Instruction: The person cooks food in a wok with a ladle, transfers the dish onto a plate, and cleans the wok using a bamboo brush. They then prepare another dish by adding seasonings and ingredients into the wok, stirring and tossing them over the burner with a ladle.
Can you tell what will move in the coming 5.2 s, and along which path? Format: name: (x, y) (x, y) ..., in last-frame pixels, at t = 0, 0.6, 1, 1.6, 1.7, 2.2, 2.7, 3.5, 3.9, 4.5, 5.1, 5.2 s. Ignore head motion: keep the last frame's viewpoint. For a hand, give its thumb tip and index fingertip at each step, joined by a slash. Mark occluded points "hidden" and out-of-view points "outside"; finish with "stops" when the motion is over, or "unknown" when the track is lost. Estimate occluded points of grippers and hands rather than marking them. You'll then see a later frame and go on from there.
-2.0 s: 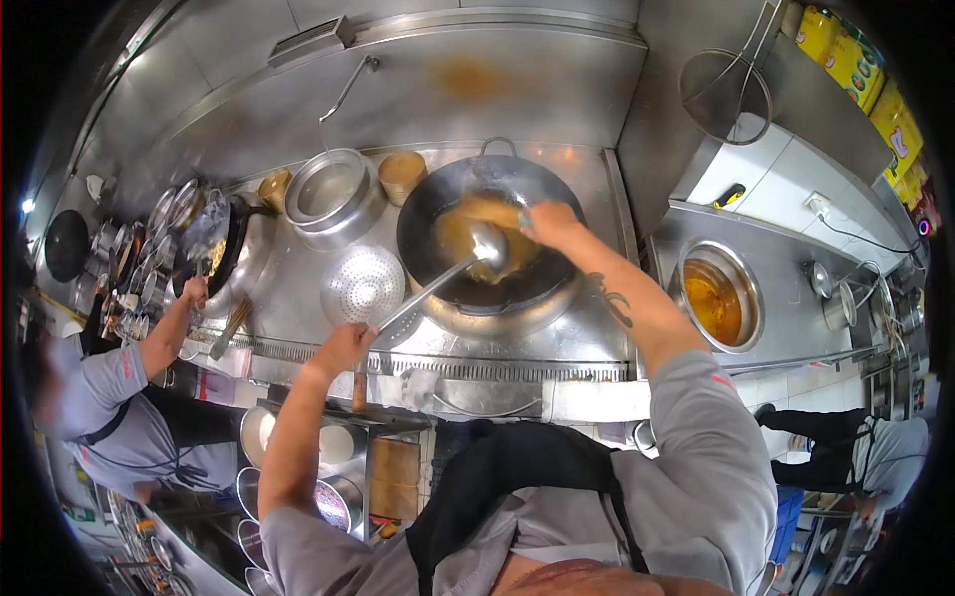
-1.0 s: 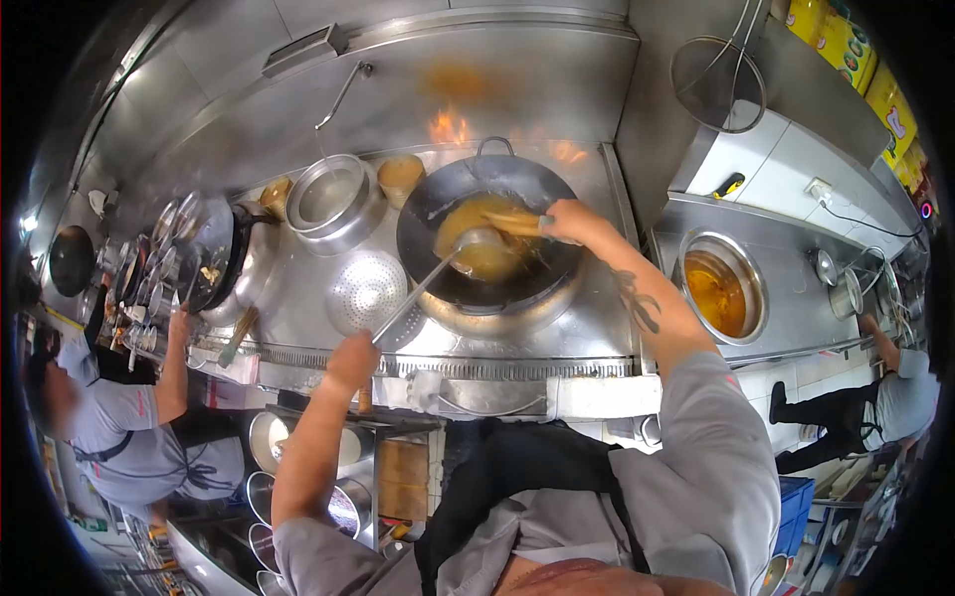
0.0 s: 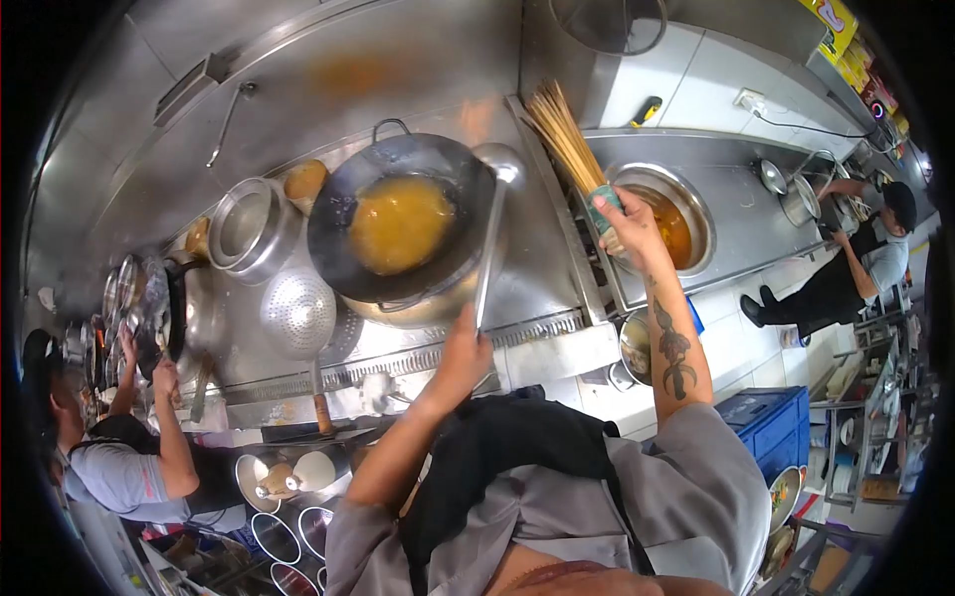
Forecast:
steel ladle with wooden handle: (491, 238) (505, 292) (317, 339) stops
bamboo wok brush: (579, 164) (427, 234) (381, 272) (381, 182) (388, 183) (385, 244) (399, 172) (347, 213) (409, 173) (353, 232) (440, 192) (399, 178)
white cloth: (376, 390) (376, 390) (376, 390) (376, 390) (376, 390) (376, 390) (376, 390) (376, 390) (376, 390) (375, 386) (336, 439) (336, 442)
left hand: (482, 335)/(473, 300) (549, 333)/(545, 328) (413, 306)/(411, 307) (416, 301)/(417, 303) (418, 305)/(421, 307) (414, 304)/(416, 306) (414, 303)/(415, 307) (389, 363)/(376, 348) (369, 406)/(333, 387) (379, 393)/(357, 383) (322, 432)/(339, 419) (313, 435)/(341, 423)
right hand: (598, 200)/(599, 195) (475, 245)/(463, 220) (405, 270)/(409, 259) (407, 202)/(405, 180) (414, 194)/(415, 171) (389, 246)/(393, 233) (428, 196)/(423, 175) (364, 235)/(370, 231) (434, 190)/(437, 179) (367, 246)/(373, 241) (461, 202)/(459, 182) (415, 193)/(416, 178)

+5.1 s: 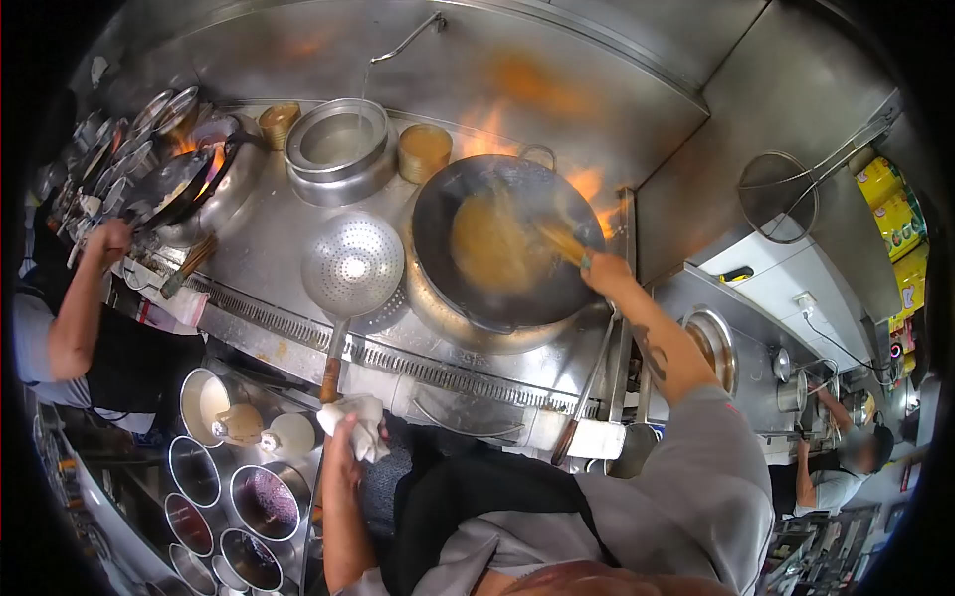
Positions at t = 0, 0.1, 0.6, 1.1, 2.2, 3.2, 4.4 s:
bamboo wok brush: (567, 246) (543, 211) (557, 279) (493, 203) (601, 387) (578, 225) (571, 371)
black wok: (509, 241) (509, 241) (509, 241) (509, 241) (517, 257) (576, 250) (509, 246)
white cloth: (355, 425) (359, 429) (363, 425) (375, 439) (454, 327) (556, 257) (453, 326)
left hand: (349, 412)/(366, 405) (342, 413)/(374, 412) (338, 409)/(376, 404) (347, 422)/(382, 414) (479, 329)/(478, 324) (593, 288)/(569, 278) (481, 325)/(478, 322)
right hand: (582, 267)/(587, 248) (550, 234)/(555, 220) (583, 298)/(583, 288) (500, 226)/(501, 225) (612, 405)/(598, 410) (591, 256)/(578, 254) (565, 403)/(574, 396)

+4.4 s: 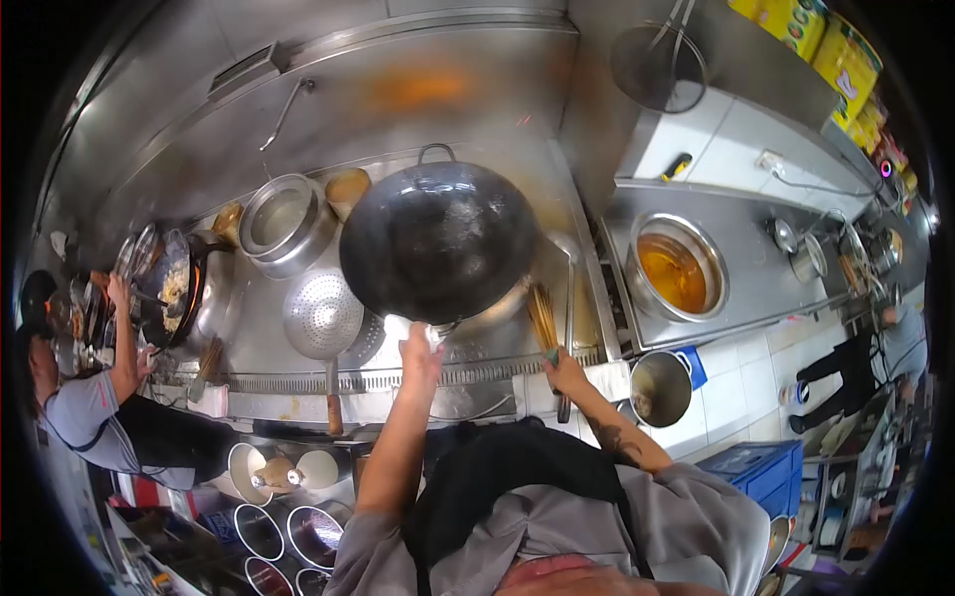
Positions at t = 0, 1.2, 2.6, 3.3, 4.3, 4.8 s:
steel ladle with wooden handle: (570, 298) (679, 310) (486, 264) (475, 287) (480, 289) (484, 269)
bamboo wok brush: (545, 328) (539, 355) stops
white cloth: (406, 329) (387, 399) (379, 406) stops
small steel bowl: hidden hidden hidden hidden outside (355, 431)
left hand: (422, 319)/(422, 318) (396, 413)/(369, 383) (513, 466)/(498, 456) outside outside (364, 471)/(368, 474)
right hand: (546, 360)/(556, 351) (681, 369)/(679, 369) (539, 290)/(525, 275) (524, 304)/(530, 307) (524, 303)/(532, 307) (521, 301)/(518, 292)

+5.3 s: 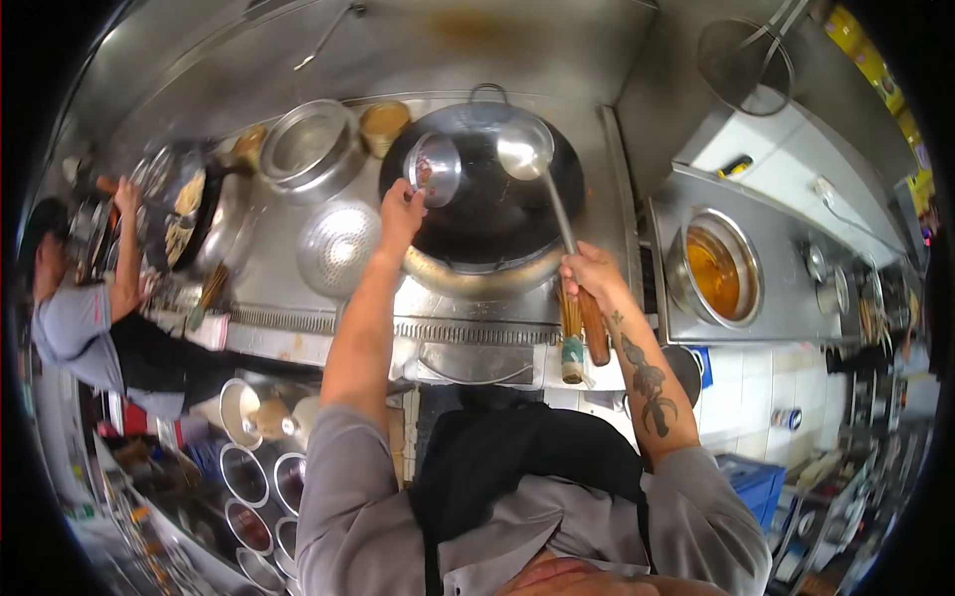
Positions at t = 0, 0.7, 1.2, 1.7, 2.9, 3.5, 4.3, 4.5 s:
steel ladle with wooden handle: (554, 201) (544, 215) (520, 211) (522, 233) (511, 227) (516, 217) (357, 466) (342, 486)
small steel bowl: (433, 170) (439, 155) (287, 255) outside hidden hidden outside outside
left hand: (422, 191)/(413, 199) (435, 181)/(432, 175) (293, 294)/(296, 299) outside (524, 423)/(512, 410) (576, 384)/(574, 370) (500, 453)/(480, 438) (460, 517)/(441, 514)
right hand: (563, 259)/(563, 257) (557, 286)/(554, 275) (558, 270)/(557, 244) (568, 271)/(557, 257) (566, 280)/(558, 265) (570, 270)/(563, 244) (455, 484)/(433, 468) (412, 490)/(391, 478)

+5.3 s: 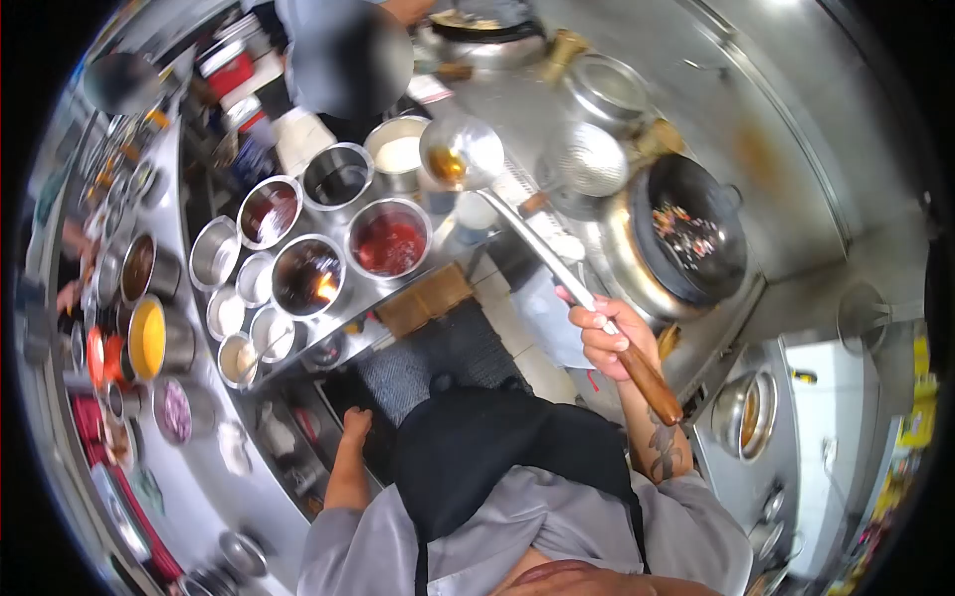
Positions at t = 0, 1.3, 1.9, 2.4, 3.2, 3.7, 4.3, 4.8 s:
steel ladle with wooden handle: (522, 231) (747, 184) (674, 88) (680, 87) (691, 100) (732, 215) (756, 230) (734, 261)
left hand: (370, 411)/(368, 413) (428, 374)/(425, 374) (419, 341)/(421, 343) (426, 335)/(424, 337) (422, 333)/(417, 336) (430, 326)/(425, 327) stops
right hand: (601, 307)/(565, 294) (746, 212)/(741, 208) (687, 99)/(690, 99) (695, 92)/(688, 91) (709, 117)/(695, 112) (730, 248)/(725, 246) (743, 269)/(747, 264) (716, 296)/(720, 293)

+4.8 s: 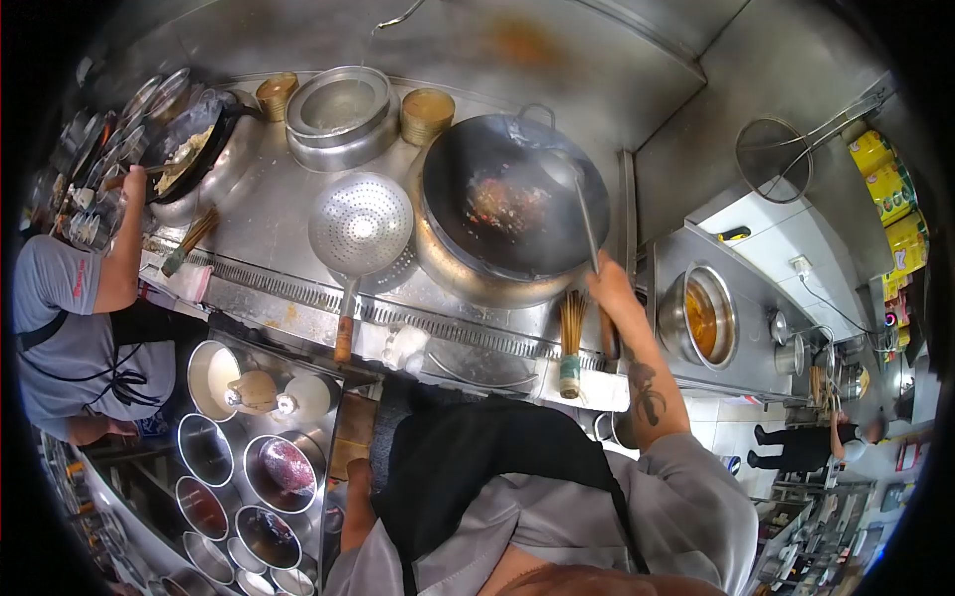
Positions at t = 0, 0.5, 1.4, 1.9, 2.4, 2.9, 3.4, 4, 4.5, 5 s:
steel ladle with wooden handle: (585, 216) (606, 230) (288, 561) (287, 554) (283, 570) (296, 571) (386, 447) (579, 245) (569, 247) (573, 231)
left hand: (370, 461)/(370, 465) (378, 468)/(374, 472) (293, 556)/(299, 551) (294, 552)/(299, 551) (296, 554)/(300, 553) (320, 561)/(318, 559) (381, 526)/(374, 522) (446, 449)/(439, 444) (455, 425)/(448, 418) (402, 459)/(403, 460)
right hand: (589, 275)/(591, 261) (623, 297)/(624, 271) (367, 562)/(350, 551) (345, 568)/(326, 545) (336, 579)/(333, 576) (348, 572)/(339, 567) (545, 488)/(496, 466) (605, 302)/(605, 279) (596, 304)/(589, 293) (586, 289)/(582, 280)

